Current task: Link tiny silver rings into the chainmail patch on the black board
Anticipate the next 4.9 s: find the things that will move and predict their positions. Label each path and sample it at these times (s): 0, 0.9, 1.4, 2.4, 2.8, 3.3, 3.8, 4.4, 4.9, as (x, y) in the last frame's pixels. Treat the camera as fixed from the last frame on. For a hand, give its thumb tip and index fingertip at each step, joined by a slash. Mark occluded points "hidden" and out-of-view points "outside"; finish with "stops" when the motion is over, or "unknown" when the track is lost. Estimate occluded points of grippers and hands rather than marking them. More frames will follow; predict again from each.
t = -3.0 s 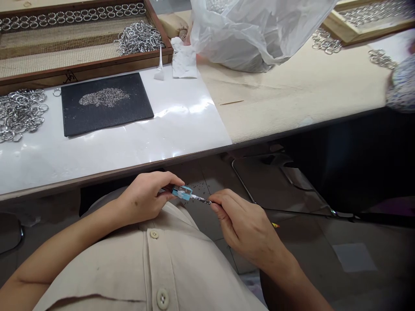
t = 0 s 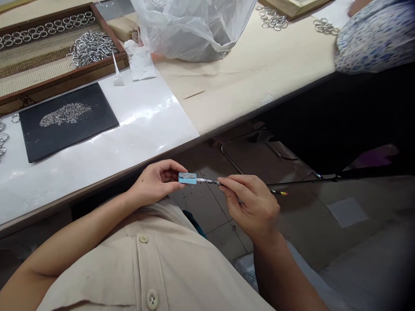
small blue pencil sharpener: (187, 178) (187, 185) (187, 186) (186, 187) stops
black patterned pencil with white tip: (239, 187) (234, 195) (233, 197) (230, 202) (228, 202) stops
left hand: (188, 187)/(186, 175) (183, 188)/(189, 180) (182, 189)/(188, 180) (175, 188)/(188, 182) stops
right hand: (222, 186)/(215, 182) (218, 190)/(213, 190) (216, 191)/(213, 192) (214, 195)/(207, 195) (209, 196)/(209, 192) (212, 196)/(211, 198) (213, 197)/(207, 197) (213, 197)/(204, 200) (208, 197)/(210, 199)

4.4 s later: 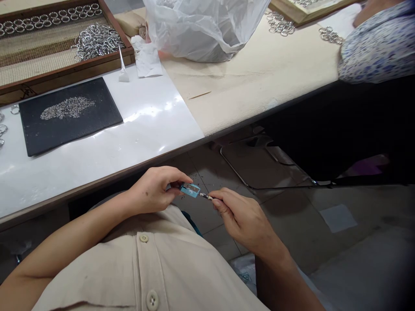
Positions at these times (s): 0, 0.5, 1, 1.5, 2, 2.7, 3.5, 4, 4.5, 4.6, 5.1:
small blue pencil sharpener: (190, 190) (190, 190) (189, 191) (189, 191) (187, 190) (184, 181) (179, 183) (181, 180) (183, 178) stops
black patterned pencil with white tip: (230, 206) (229, 207) (228, 207) (226, 208) (227, 207) (238, 182) (161, 105) (172, 99) stops
wooden toothpick: (200, 95) (200, 95) (200, 95) (200, 95) (200, 95) hidden hidden hidden (220, 126) (207, 155) (208, 180)
right hand: (216, 199)/(207, 201) (211, 199)/(212, 200) (210, 201)/(210, 203) (213, 200)/(206, 202) (214, 201)/(211, 202) (223, 177)/(225, 176) (155, 96)/(157, 98) (197, 99)/(191, 105) (220, 114)/(223, 116) (208, 153)/(214, 153) (205, 181)/(211, 182)

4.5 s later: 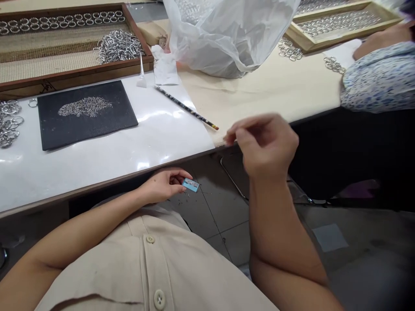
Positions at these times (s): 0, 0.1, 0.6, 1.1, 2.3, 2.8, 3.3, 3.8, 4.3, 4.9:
small blue pencil sharpener: (191, 185) (191, 185) (202, 185) (204, 187) (215, 190) (205, 191) (196, 190) (198, 192) (209, 190) (235, 131)
wooden toothpick: (237, 138) (222, 165) (217, 189) (214, 190) (213, 192) (205, 178) (225, 155) (256, 115) (212, 119) (212, 119)
left hand: (186, 190)/(192, 181) (185, 190)/(193, 181) (188, 191)/(196, 183) (189, 194)/(197, 186) (199, 199)/(197, 190) (191, 198)/(187, 192) (189, 193)/(183, 187) (192, 199)/(189, 187) (199, 195)/(195, 183) (184, 185)/(180, 180)
right hand: (238, 127)/(240, 129) (222, 163)/(228, 164) (215, 190)/(221, 191) (213, 190)/(219, 190) (212, 191)/(216, 192) (206, 182)/(211, 184) (220, 158)/(222, 157) (254, 114)/(263, 114) (226, 149)/(224, 146) (229, 136)/(233, 123)

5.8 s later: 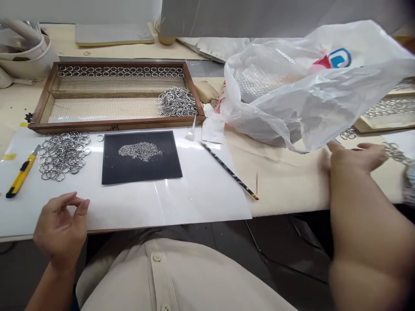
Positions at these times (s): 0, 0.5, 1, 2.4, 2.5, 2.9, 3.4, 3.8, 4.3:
small blue pencil sharpener: (315, 165) (327, 140) stops
black patterned pencil with white tip: (229, 171) (223, 165) (176, 210) (176, 234) (176, 232) (171, 239) (215, 246) (198, 218) (195, 212)
left hand: (89, 201)/(72, 191) (89, 209)/(91, 204) (103, 201)/(107, 196) (116, 192)/(117, 196) (117, 189)/(120, 190) (134, 200)/(136, 202) (118, 195)/(112, 213) (79, 146)/(89, 146) (92, 146)/(96, 148)
right hand: (321, 127)/(335, 122) (220, 165)/(222, 160) (173, 204)/(171, 210) (164, 226)/(165, 232) (165, 224)/(166, 230) (172, 225)/(158, 212) (179, 219)/(172, 223) (174, 196)/(160, 198) (177, 201)/(163, 203)

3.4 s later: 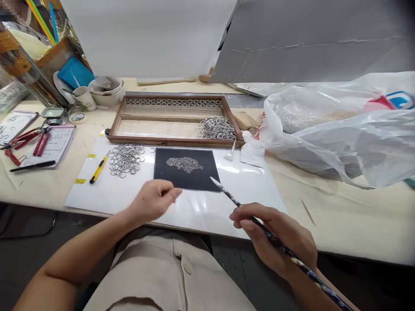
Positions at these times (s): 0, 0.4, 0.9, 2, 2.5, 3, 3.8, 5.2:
black patterned pencil with white tip: (276, 242) (253, 223) (247, 221) (248, 200) (224, 177) (220, 172) (220, 173) (217, 180)
silver ring: (153, 150) (153, 150) (153, 149) (184, 167) (188, 165) (188, 160) stops
left hand: (181, 190)/(172, 204) (142, 151)/(147, 153) (149, 153)/(150, 155) (183, 170)/(183, 175) (186, 169)/(186, 171) (188, 162)/(186, 163) (188, 162)/(186, 164) (180, 154)/(187, 146)
right hand: (239, 215)/(232, 216) (229, 200)/(217, 199) (228, 206)/(216, 205) (213, 173)/(213, 174) (188, 162)/(195, 162) (188, 157)/(195, 157) (187, 158)/(192, 158) (193, 159)/(197, 157)

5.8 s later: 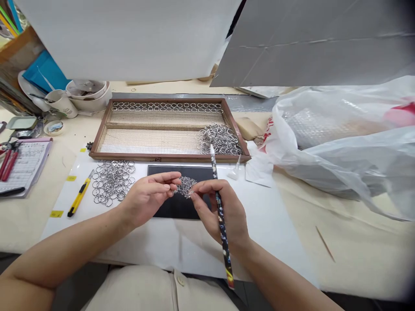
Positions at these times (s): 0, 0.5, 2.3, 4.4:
black patterned pencil with white tip: (222, 218) outside outside (270, 269)
silver ring: (191, 194) (289, 308) (330, 284) (227, 227)
left hand: (172, 188)/(179, 176) (192, 207)/(206, 194) (282, 184)/(279, 183) (119, 213)/(120, 211)
right hand: (194, 196)/(200, 195) (291, 302)/outside (318, 279)/(375, 299) (226, 227)/(236, 225)

